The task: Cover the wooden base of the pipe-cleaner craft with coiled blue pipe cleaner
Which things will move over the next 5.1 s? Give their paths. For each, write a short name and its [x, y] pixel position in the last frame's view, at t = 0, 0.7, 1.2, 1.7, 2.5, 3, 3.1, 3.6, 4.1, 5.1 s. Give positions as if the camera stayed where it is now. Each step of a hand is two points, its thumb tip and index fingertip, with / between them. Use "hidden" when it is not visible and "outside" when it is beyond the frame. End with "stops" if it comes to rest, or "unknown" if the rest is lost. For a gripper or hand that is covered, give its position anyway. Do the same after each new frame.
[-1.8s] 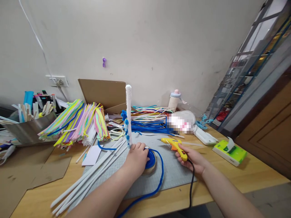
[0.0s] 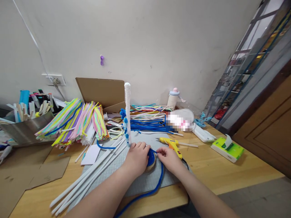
long blue pipe cleaner: [157, 188] [159, 192] [155, 193] [153, 191] [150, 192] [151, 194] [152, 195] [153, 195] [153, 198] [153, 198]
left hand: [148, 157]/[152, 148] [148, 156]/[152, 151] [149, 157]/[151, 151] [148, 157]/[151, 152] [148, 156]/[152, 152] [148, 156]/[152, 152] [148, 156]/[151, 151] [149, 155]/[152, 146] [143, 152]/[137, 159] [157, 180]/[142, 186]
right hand: [158, 153]/[156, 153] [159, 155]/[156, 158] [158, 161]/[155, 157] [159, 158]/[154, 156] [157, 159]/[153, 156] [159, 158]/[155, 160] stops

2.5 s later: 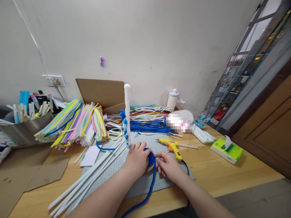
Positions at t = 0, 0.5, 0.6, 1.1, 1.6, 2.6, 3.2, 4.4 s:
long blue pipe cleaner: [150, 194] [152, 196] [153, 197] [153, 197] [153, 200] [153, 200] [145, 192] [102, 169]
left hand: [148, 157]/[151, 153] [148, 157]/[152, 153] [148, 157]/[151, 153] [149, 157]/[152, 147] [143, 154]/[137, 160] [157, 181]/[142, 188] [140, 194]/[143, 198] [136, 171]/[136, 173]
right hand: [157, 160]/[153, 157] [159, 159]/[155, 162] [160, 159]/[155, 161] [159, 159]/[154, 161] [157, 159]/[154, 162] [158, 160]/[155, 162] [158, 161]/[155, 162] [147, 168]/[148, 159]

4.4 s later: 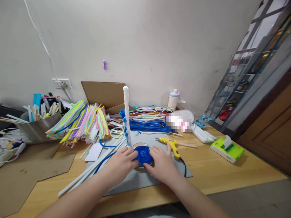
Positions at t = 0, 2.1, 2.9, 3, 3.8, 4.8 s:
long blue pipe cleaner: [104, 162] [105, 138] [102, 176] stops
left hand: [134, 166]/[135, 167] [80, 113]/[65, 108] [143, 179]/[145, 164] [144, 180]/[146, 164] [137, 177]/[143, 166] [136, 180]/[142, 166]
right hand: [145, 164]/[147, 156] [143, 162]/[146, 156] [149, 164]/[147, 154] [150, 164]/[148, 155] [143, 151]/[136, 148] [147, 149]/[142, 142]

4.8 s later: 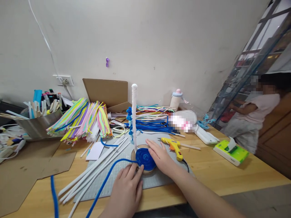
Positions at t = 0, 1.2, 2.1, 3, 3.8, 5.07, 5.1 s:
right hand: [150, 149]/[145, 141] [151, 144]/[146, 136] [144, 167]/[140, 151] [157, 162]/[152, 153] [147, 163]/[146, 149] [148, 178]/[150, 158] [147, 179]/[150, 158]

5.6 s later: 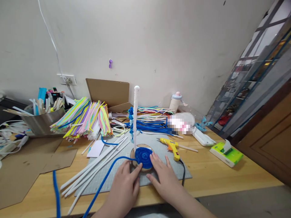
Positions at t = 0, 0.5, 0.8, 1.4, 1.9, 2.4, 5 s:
long blue pipe cleaner: [102, 183] [102, 183] [100, 190] [110, 194] [108, 179] [105, 138] hidden
craft with round wooden base and white stem: [143, 157] [143, 157] [143, 157] [143, 157] [143, 157] [143, 157] [141, 149]
left hand: [135, 178]/[143, 164] [135, 179]/[142, 164] [134, 179]/[139, 167] [147, 154]/[147, 161] [144, 149]/[142, 156] [128, 150]/[124, 156] unknown
right hand: [147, 175]/[150, 155] [149, 176]/[142, 165] [151, 176]/[139, 166] [151, 182]/[139, 166] [151, 181]/[139, 166] [150, 181]/[139, 166] [145, 170]/[143, 151]

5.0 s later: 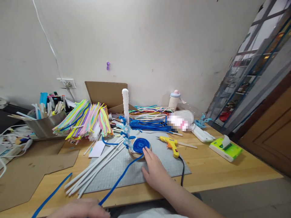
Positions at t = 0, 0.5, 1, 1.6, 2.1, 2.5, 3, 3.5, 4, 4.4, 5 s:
yellow hot glue gun: [171, 143] [171, 143] [171, 143] [171, 143] [171, 142] [172, 138] [175, 145] [150, 160] [148, 164] [148, 165] [152, 164]
long blue pipe cleaner: hidden hidden [92, 137] [80, 170] stops
right hand: [145, 167]/[143, 149] [150, 166]/[144, 148] [149, 167]/[142, 151] [157, 157]/[152, 143] [169, 145]/[175, 150] [173, 142]/[174, 146] [170, 147]/[167, 150] [150, 164]/[152, 168] [148, 166]/[149, 169] [149, 167]/[150, 170] [151, 167]/[154, 172]

